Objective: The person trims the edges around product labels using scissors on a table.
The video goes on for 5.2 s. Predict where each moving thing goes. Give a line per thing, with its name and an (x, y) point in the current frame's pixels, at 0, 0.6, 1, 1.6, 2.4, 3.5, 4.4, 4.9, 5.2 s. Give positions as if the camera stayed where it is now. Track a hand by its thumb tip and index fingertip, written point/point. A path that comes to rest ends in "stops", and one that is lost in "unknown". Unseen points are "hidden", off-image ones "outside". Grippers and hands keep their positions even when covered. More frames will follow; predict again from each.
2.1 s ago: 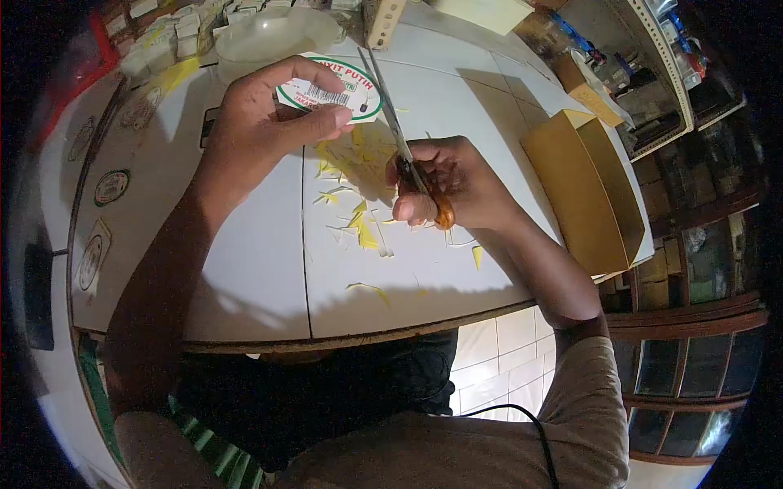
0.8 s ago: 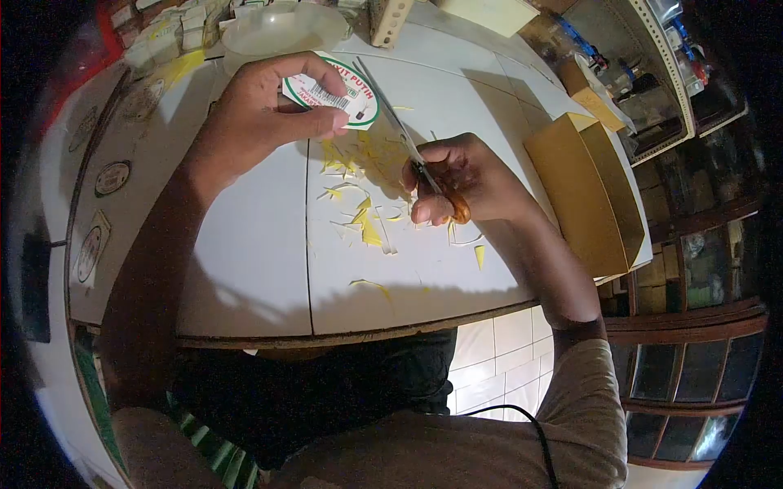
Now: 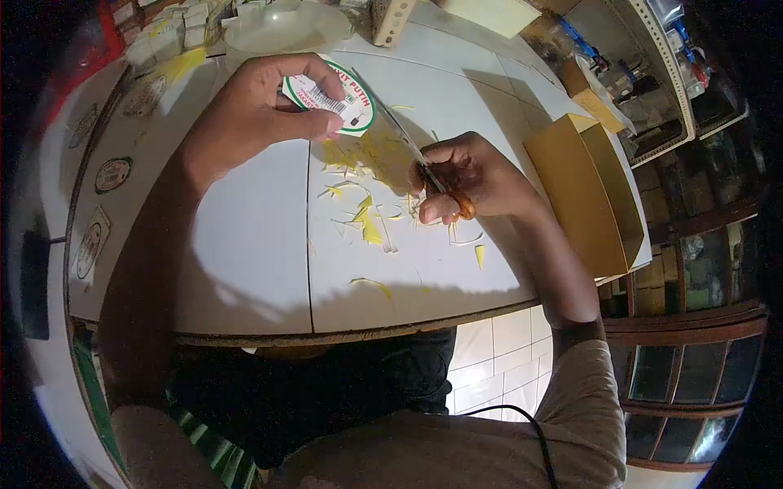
oval white label with green border: (330, 98) (324, 105) (329, 101) (365, 115) (359, 114) (349, 122) (333, 137) (338, 111) (353, 131)
left hand: (337, 127)/(336, 100) (329, 135)/(330, 111) (332, 132)/(337, 111) (367, 135)/(371, 123) (358, 132)/(364, 122) (353, 147)/(353, 138) (332, 163)/(331, 152) (329, 128)/(346, 114) (328, 151)/(362, 136)
right hand: (421, 229)/(424, 199) (419, 230)/(423, 203) (421, 206)/(413, 194) (407, 223)/(410, 208) (406, 233)/(407, 200) (423, 229)/(431, 204) (432, 237)/(436, 203) (425, 214)/(425, 199) (421, 218)/(422, 199)

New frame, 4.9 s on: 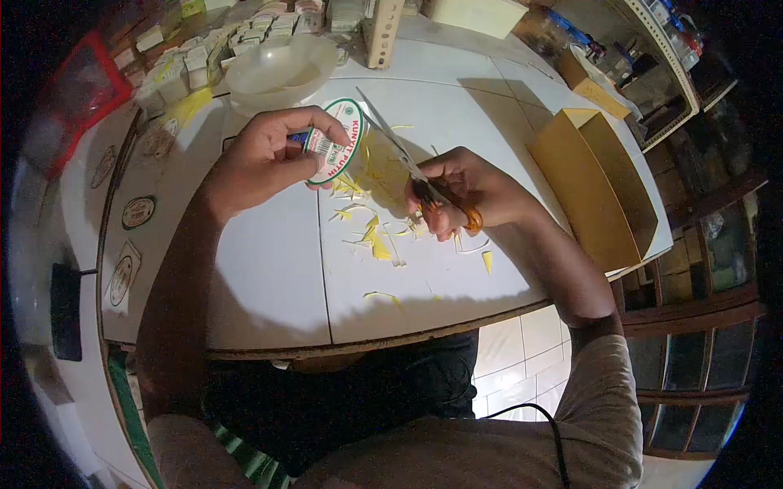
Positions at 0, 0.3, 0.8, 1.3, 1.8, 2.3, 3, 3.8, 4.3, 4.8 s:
oval white label with green border: (333, 144) (348, 161) (348, 163) (340, 147) (336, 137) (339, 139) (334, 143) (329, 150) (331, 148) (335, 141)
left hand: (326, 161)/(341, 146) (327, 182)/(356, 164) (335, 185)/(357, 166) (336, 160)/(345, 150) (337, 150)/(338, 142) (342, 152)/(339, 144) (337, 155)/(335, 146) (333, 165)/(333, 154) (335, 162)/(337, 147) (337, 154)/(337, 144)
right hand: (420, 229)/(422, 215) (415, 233)/(419, 215) (413, 235)/(419, 215) (417, 210)/(410, 202) (420, 231)/(415, 209) (417, 233)/(412, 210) (427, 242)/(421, 212) (426, 242)/(429, 213) (424, 245)/(415, 215) (422, 239)/(412, 213)

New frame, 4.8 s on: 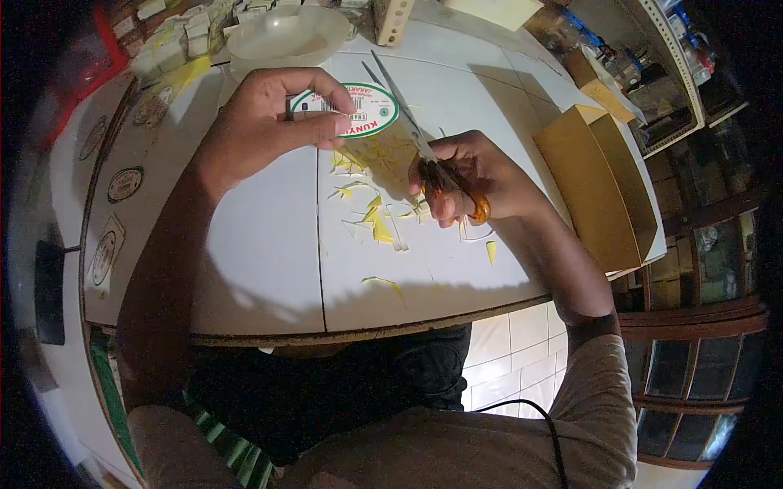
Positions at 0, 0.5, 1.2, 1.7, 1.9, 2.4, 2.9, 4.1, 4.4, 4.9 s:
oval white label with green border: (344, 110) (343, 111) (340, 112) (336, 120) (335, 122) (334, 123) (330, 123) (327, 133) (332, 114) (336, 112)
scissors with amber handles: (426, 149) (426, 150) (427, 153) (428, 159) (429, 161) (430, 164) (429, 168) (434, 152) (434, 132) (430, 148)
left hand: (345, 124)/(345, 114) (346, 127)/(347, 116) (344, 125)/(345, 117) (341, 133)/(339, 122) (337, 135)/(340, 124) (336, 137)/(341, 129) (330, 136)/(338, 127) (326, 144)/(333, 136) (337, 129)/(334, 99) (338, 107)/(339, 68)
right hand: (433, 222)/(419, 195) (435, 220)/(420, 192) (432, 229)/(425, 194) (440, 238)/(434, 199) (445, 242)/(435, 200) (443, 242)/(437, 203) (443, 243)/(439, 204) (438, 225)/(434, 192) (440, 202)/(420, 173) (423, 216)/(425, 184)

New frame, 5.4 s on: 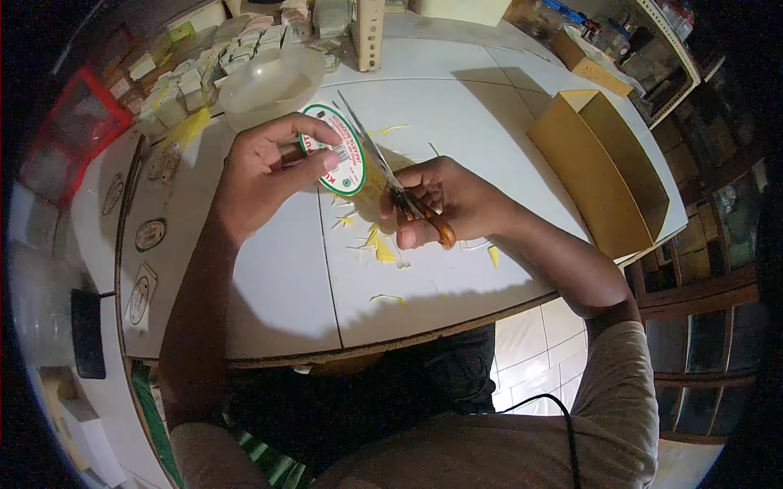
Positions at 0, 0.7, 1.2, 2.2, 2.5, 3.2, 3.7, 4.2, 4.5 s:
right hand: (399, 258)/(391, 219) (391, 256)/(389, 227) (386, 253)/(390, 225) (394, 250)/(414, 222) (392, 250)/(411, 223) (389, 249)/(397, 221) stops

